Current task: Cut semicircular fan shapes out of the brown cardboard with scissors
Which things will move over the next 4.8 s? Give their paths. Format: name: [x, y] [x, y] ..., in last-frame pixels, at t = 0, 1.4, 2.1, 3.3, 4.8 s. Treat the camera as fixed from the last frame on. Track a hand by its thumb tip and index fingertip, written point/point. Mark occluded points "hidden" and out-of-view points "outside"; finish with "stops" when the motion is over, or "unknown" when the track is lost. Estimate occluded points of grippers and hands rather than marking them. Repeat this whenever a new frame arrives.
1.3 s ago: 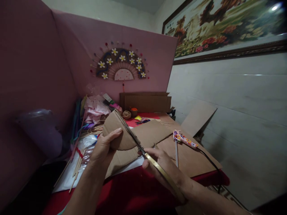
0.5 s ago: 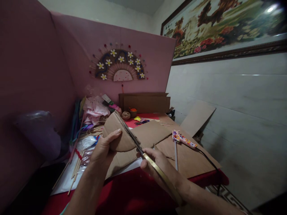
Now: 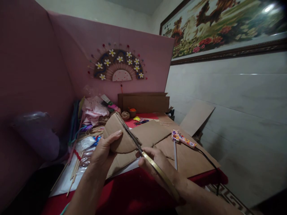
ribbed cardboard semicircle: [119, 136] [122, 137] [124, 137] [127, 139] [127, 140]
left hand: [123, 133]/[119, 125] [126, 134]/[124, 129] [127, 134]/[124, 128] [130, 136]/[127, 130] [130, 137]/[128, 133]
right hand: [137, 160]/[139, 163] [141, 161]/[140, 163] [136, 157]/[136, 157] [134, 155]/[135, 154] [134, 153]/[134, 152]

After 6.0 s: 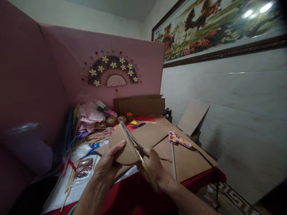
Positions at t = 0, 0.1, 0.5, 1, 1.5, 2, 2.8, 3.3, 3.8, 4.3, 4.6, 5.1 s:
gold-handled scissors: [139, 153] [139, 153] [138, 152] [143, 134] [149, 127] [149, 129] [167, 125] [176, 129] [169, 134] [148, 136] [146, 163] [142, 165]
ribbed cardboard semicircle: [124, 146] [124, 146] [124, 147] [125, 149] [136, 154] [137, 152] [138, 137] [140, 143] [136, 140] [117, 145] [109, 143] [105, 143]
left hand: [127, 143]/[124, 138] [127, 144]/[125, 138] [128, 144]/[126, 140] [133, 148]/[131, 136] [144, 159]/[142, 141] [140, 152]/[142, 147] [138, 145]/[139, 145] [138, 149]/[138, 150] [132, 142]/[130, 143] [130, 141]/[128, 141] [120, 138]/[115, 137] [119, 137]/[112, 136]
right hand: [134, 160]/[135, 163] [134, 160]/[135, 163] [133, 156]/[133, 161] [139, 137]/[138, 146] [140, 142]/[142, 129] [142, 135]/[143, 128] [153, 130]/[158, 123] [160, 138]/[163, 126] [156, 143]/[160, 134] [138, 145]/[143, 136] [143, 167]/[140, 165] [141, 174]/[138, 169]

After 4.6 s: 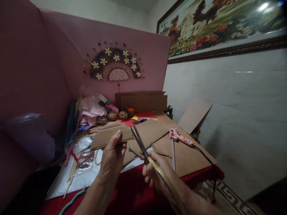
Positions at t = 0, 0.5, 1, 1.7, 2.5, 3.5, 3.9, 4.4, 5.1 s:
gold-handled scissors: [147, 158] [144, 159] [144, 159] [144, 159] [144, 159] [150, 145] [149, 133] [152, 129] [149, 155]
ribbed cardboard semicircle: [111, 137] [107, 136] [107, 136] [108, 136] [109, 136] [113, 136] [120, 137] [139, 158] [134, 161]
left hand: [122, 132]/[117, 131] [121, 131]/[114, 130] [121, 131]/[115, 131] [121, 131]/[115, 130] [121, 132]/[116, 132] [124, 133]/[118, 131] [131, 136]/[130, 133] [142, 147]/[142, 143] [134, 139]/[135, 137]
right hand: [144, 161]/[140, 159] [143, 167]/[138, 163] [139, 168]/[138, 162] [139, 165]/[138, 161] [132, 171]/[138, 164] [138, 151]/[143, 143] [136, 139]/[143, 131] [153, 145]/[148, 129] [152, 160]/[142, 160]

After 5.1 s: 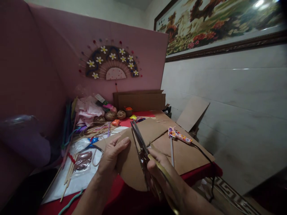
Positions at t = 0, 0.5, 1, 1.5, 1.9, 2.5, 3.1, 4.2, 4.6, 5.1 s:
gold-handled scissors: [146, 155] [146, 155] [145, 156] [144, 155] [148, 154] [157, 148] [158, 149] [151, 148] [152, 160] [175, 144]
ribbed cardboard semicircle: [131, 162] [131, 161] [131, 161] [131, 160] [130, 165] [130, 150] [135, 150] [135, 134] [137, 136] [137, 133]
left hand: [131, 140]/[133, 137] [132, 140]/[132, 138] [132, 139]/[132, 138] [131, 138]/[132, 138] [128, 144]/[129, 140] [134, 149]/[132, 144] [136, 148]/[139, 140] [135, 138]/[131, 131] [115, 131]/[131, 134] [129, 140]/[131, 133]
right hand: [149, 161]/[139, 161] [144, 168]/[139, 164] [140, 169]/[141, 164] [138, 164]/[139, 166] [144, 160]/[142, 160] [147, 153]/[149, 146] [154, 151]/[149, 148] [149, 151]/[149, 140] [157, 151]/[150, 151] [165, 143]/[167, 130]

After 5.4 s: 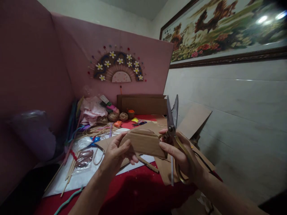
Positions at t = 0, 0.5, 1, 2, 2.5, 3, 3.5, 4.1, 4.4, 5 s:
gold-handled scissors: [173, 133] [170, 139] [172, 138] hidden hidden [190, 145] [194, 152] [185, 148] [185, 150] [169, 142]
ribbed cardboard semicircle: [144, 143] [146, 141] [148, 143] hidden hidden [158, 145] [159, 140] [155, 140] [139, 125] [126, 126]
smooth cardboard semicircle: [144, 144] [145, 141] [147, 143] [107, 109] [109, 108] [113, 108] [109, 109] stops
left hand: [133, 142]/[134, 134] [132, 140]/[131, 129] [137, 142]/[134, 133] [101, 107]/[100, 107] [104, 107]/[103, 105] [112, 107]/[110, 102] [146, 129]/[144, 137] [146, 140]/[141, 143] [130, 129]/[128, 131] [119, 132]/[115, 133]

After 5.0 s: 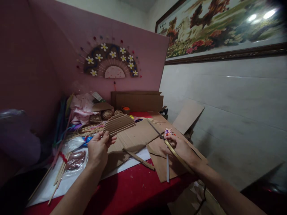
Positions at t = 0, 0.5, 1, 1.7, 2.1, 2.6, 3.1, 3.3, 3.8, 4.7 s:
gold-handled scissors: [164, 139] [160, 137] [175, 142] [181, 147] [171, 141] [153, 134] [141, 127] [136, 129] [132, 130] [130, 133]
ribbed cardboard semicircle: [119, 124] [144, 142] [155, 147] [156, 150] [148, 147] [135, 143] [125, 139] [123, 140] [121, 141] [122, 143]
long cardboard sheet with curved cutout: [128, 140] [128, 140] [126, 141] [124, 119] [121, 124] [120, 127] stops
left hand: [112, 131]/[108, 133] [128, 139]/[129, 143] [113, 146]/[110, 137] [105, 128]/[98, 129] [108, 136]/[102, 137] [109, 146]/[108, 140] [110, 140]/[113, 135] [108, 139]/[112, 136] [107, 138]/[112, 140] [113, 138]/[115, 138]
right hand: [163, 150]/[163, 143] [152, 145]/[155, 136] [168, 150]/[167, 140] [173, 156]/[173, 145] [163, 151]/[165, 139] [148, 145]/[148, 135] [138, 141]/[138, 131] [137, 144]/[135, 133] [133, 144]/[130, 131] [133, 146]/[130, 131]

